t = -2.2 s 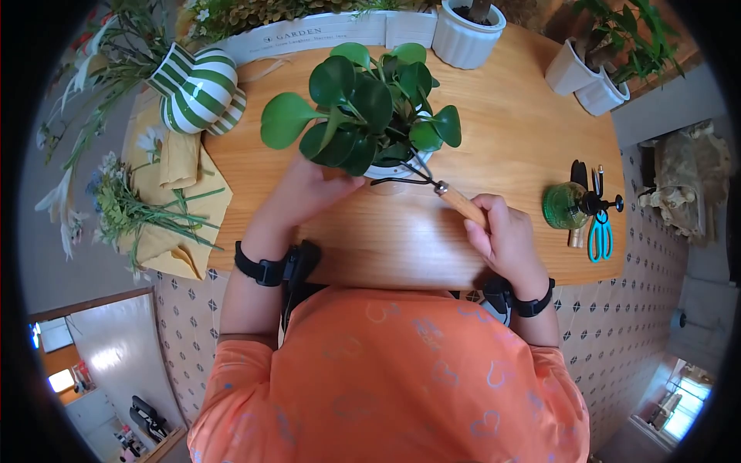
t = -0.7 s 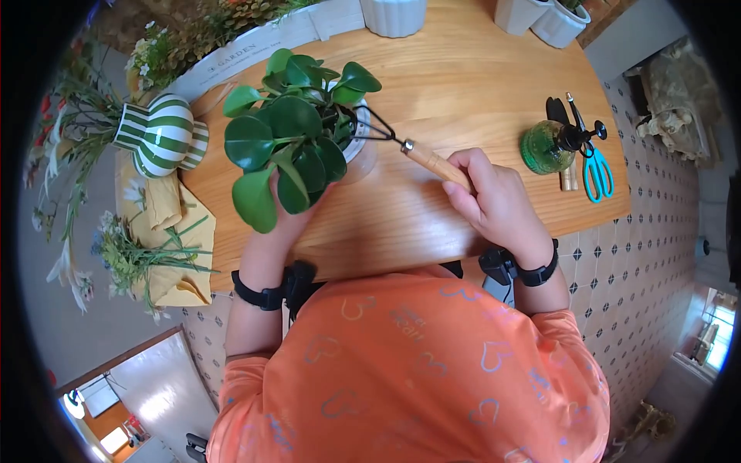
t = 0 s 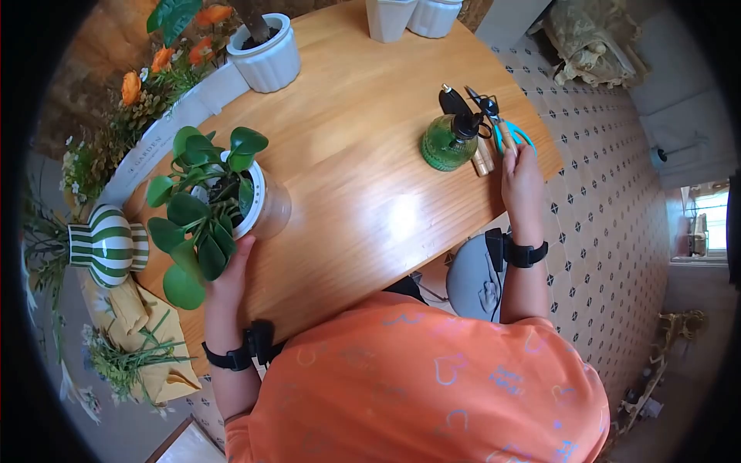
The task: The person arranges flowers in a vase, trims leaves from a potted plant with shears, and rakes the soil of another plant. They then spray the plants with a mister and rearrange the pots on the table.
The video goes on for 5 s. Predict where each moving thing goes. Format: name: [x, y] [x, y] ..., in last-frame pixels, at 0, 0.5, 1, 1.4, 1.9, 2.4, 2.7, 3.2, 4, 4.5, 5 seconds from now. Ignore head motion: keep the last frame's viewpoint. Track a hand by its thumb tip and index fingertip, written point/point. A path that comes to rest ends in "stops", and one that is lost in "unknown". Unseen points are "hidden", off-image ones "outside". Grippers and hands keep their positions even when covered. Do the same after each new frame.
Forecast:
round-leaved plant in white-rimmed pot: [220, 206] [211, 178] [211, 178] [211, 178] [211, 178] [211, 178] [211, 178] [211, 178] [211, 178] [232, 155] [327, 39]
small hand rake with wooden handle: [499, 125] [484, 131] stops
green glass mister with black pump: [452, 140] [452, 140] [419, 175] [301, 212] [295, 221] [284, 222] [274, 245] [292, 214] [442, 149] [448, 143] [451, 142]
left hand: [249, 238]/[230, 226] [241, 233]/[225, 221] [248, 249]/[233, 234] [323, 267]/[269, 177] [313, 261]/[278, 173] [294, 249]/[260, 171] [279, 274]/[251, 193] [293, 236]/[267, 160] [258, 259]/[235, 230] [282, 197]/[253, 170] [358, 74]/[325, 61]
right hand: [511, 151]/[517, 152] [490, 142]/[504, 121] [416, 146]/[410, 125] [242, 201]/[219, 159] [235, 156]/[228, 154] [217, 164]/[209, 160] [200, 201]/[197, 191] [210, 142]/[215, 148] [454, 123]/[457, 113] [463, 146]/[503, 108] [483, 163]/[492, 147]

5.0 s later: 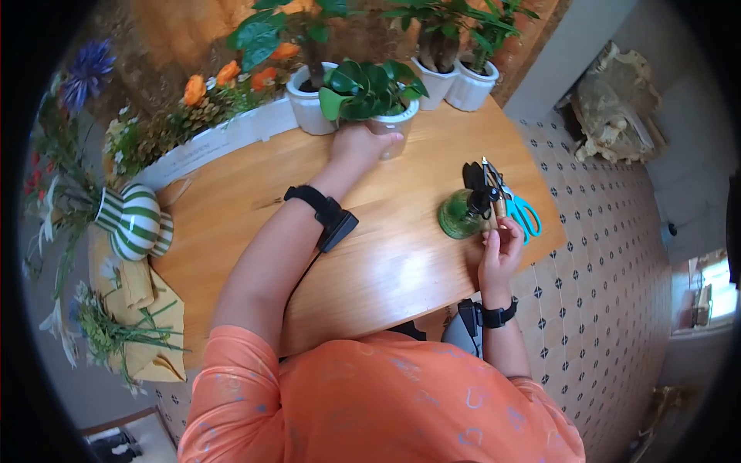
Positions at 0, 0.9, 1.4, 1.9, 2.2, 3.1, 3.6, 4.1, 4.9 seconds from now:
round-leaved plant in white-rimmed pot: [376, 102] [370, 87] stops
money tree in white hexagonal pot: [438, 60] [438, 60] [435, 60] [455, 84] [433, 125] [332, 182] [238, 236] [223, 244] [215, 243]
turquoise-handled scissors: [518, 208] [518, 208] [518, 208] [518, 208] [518, 208] [515, 210] [524, 237] [452, 326] [239, 324]
left hand: [396, 138]/[370, 120] [417, 145]/[404, 118] [391, 159]/[382, 130] [400, 185]/[393, 156] [436, 181]/[412, 121] [353, 240]/[335, 174] [251, 290]/[234, 237] [229, 307]/[212, 273] [165, 301]/[147, 256]
right hand: [490, 233]/[500, 220] [522, 167]/[524, 156] [453, 71]/[456, 84] [466, 100]/[467, 107] [448, 131]/[453, 141] [519, 225]/[528, 222] [532, 255]/[531, 254] [461, 356]/[448, 317] [247, 359]/[263, 366]

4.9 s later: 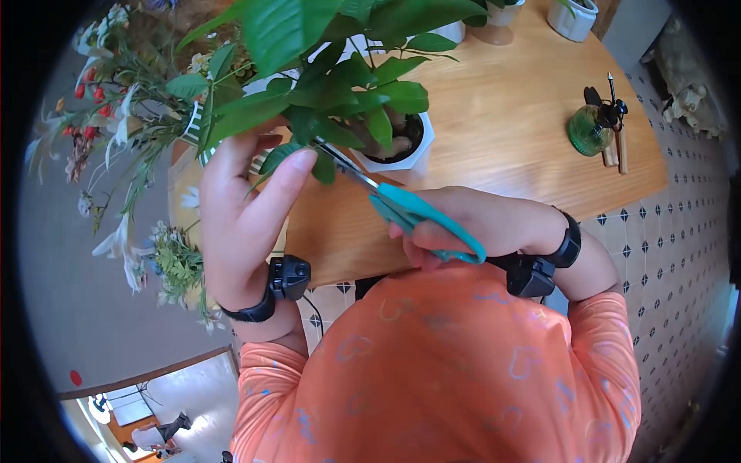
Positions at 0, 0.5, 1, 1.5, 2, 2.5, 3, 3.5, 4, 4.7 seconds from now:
money tree in white hexagonal pot: [376, 110] [376, 110] [376, 110] [376, 110] [376, 110] [376, 110] [376, 110] [376, 110] [376, 110] [363, 122]
turquoise-handled scissors: [394, 199] [365, 210] [376, 225] [516, 124] [486, 100] [511, 189] [433, 238] [556, 184] [550, 139] [515, 166]
left hand: [304, 155]/[280, 110] [231, 180]/[215, 140] [235, 244]/[254, 244] [438, 219]/[459, 155] [471, 173]/[460, 75] [308, 213]/[304, 177] [188, 93]/[238, 49] [190, 106]/[253, 71] [218, 141]/[250, 118] [259, 147]/[310, 115]
right hand: [406, 238]/[417, 254] [361, 237]/[375, 240] [395, 253]/[410, 235] [527, 147]/[501, 160] [491, 123]/[479, 141] [536, 222]/[512, 216] [463, 267]/[462, 252] [551, 208]/[559, 212] [548, 160]/[569, 160] [384, 177]/[391, 100]

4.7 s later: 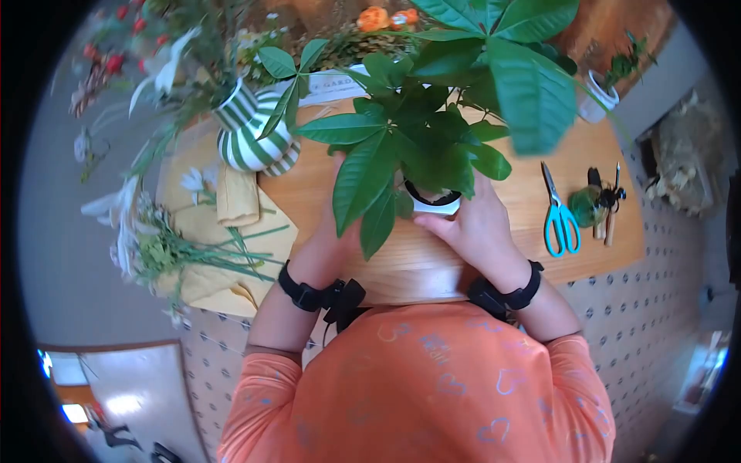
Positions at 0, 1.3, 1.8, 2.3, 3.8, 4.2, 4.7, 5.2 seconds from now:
money tree in white hexagonal pot: [431, 164] [430, 162] [433, 165] [432, 150] [447, 138] stops
left hand: [327, 156]/[384, 141] [390, 125]/[405, 114] [381, 81]/[377, 91] [408, 61]/[391, 73] [388, 27]/[399, 53] [403, 29]/[416, 41] [434, 45]/[445, 41] [433, 75]/[449, 52]
right hand: [428, 218]/[457, 151] [442, 132]/[498, 83] [442, 95]/[453, 72] [456, 120]/[469, 105] [466, 48]/[460, 47] [466, 72]/[456, 45] [458, 55]/[455, 38] [436, 43]/[433, 25]

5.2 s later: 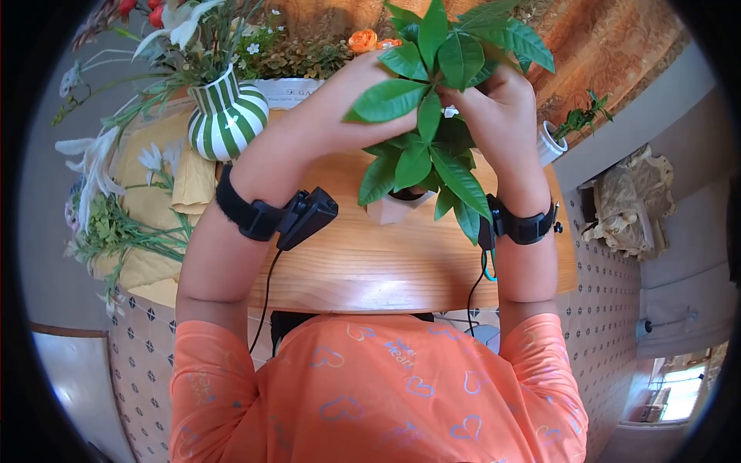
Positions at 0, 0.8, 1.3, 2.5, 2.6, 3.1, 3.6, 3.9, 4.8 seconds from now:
left hand: [430, 102]/[445, 87] [403, 72]/[411, 75] [407, 86]/[431, 64] [422, 95]/[423, 63] [413, 98]/[417, 70] [374, 112]/[382, 89] [395, 114]/[397, 96] [399, 107]/[404, 89] [410, 98]/[410, 75]
right hand: [438, 78]/[438, 63] [456, 74]/[457, 56] [444, 71]/[429, 59] [476, 63]/[471, 47] [480, 66]/[475, 49] [501, 80]/[502, 67] [436, 101]/[435, 96] [430, 82]/[436, 85] [426, 106]/[423, 96]

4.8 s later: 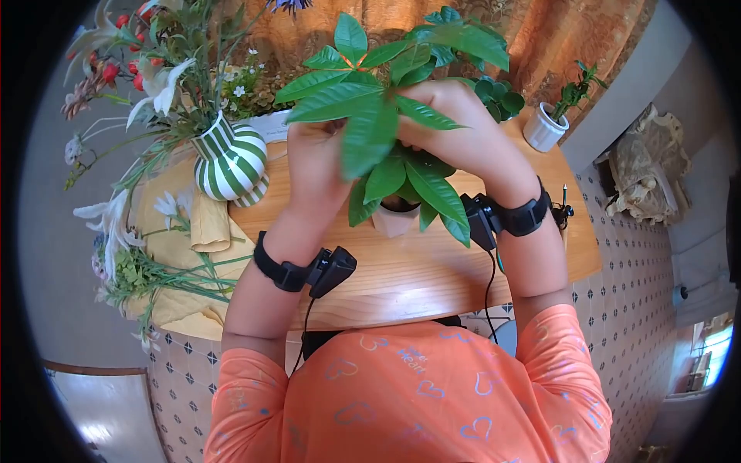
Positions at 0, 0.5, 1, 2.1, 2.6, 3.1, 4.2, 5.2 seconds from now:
green glass mister with black pump: [558, 215] [558, 215] [558, 215] [558, 215] [548, 217] [528, 266] [452, 283] [460, 289]
left hand: [373, 118]/[370, 95] [370, 102]/[364, 82] [357, 116]/[363, 95] [329, 234]/[333, 242] [353, 248]/[349, 246] [441, 318]/[456, 255] [458, 325]/[475, 264] [454, 348]/[469, 269]
right hand: [386, 124]/[385, 113] [390, 87]/[395, 89] [390, 93]/[394, 98] [592, 248]/[597, 242] [559, 216]/[569, 201] [561, 277]/[575, 254] [538, 183]/[545, 153] [503, 246]/[546, 174]

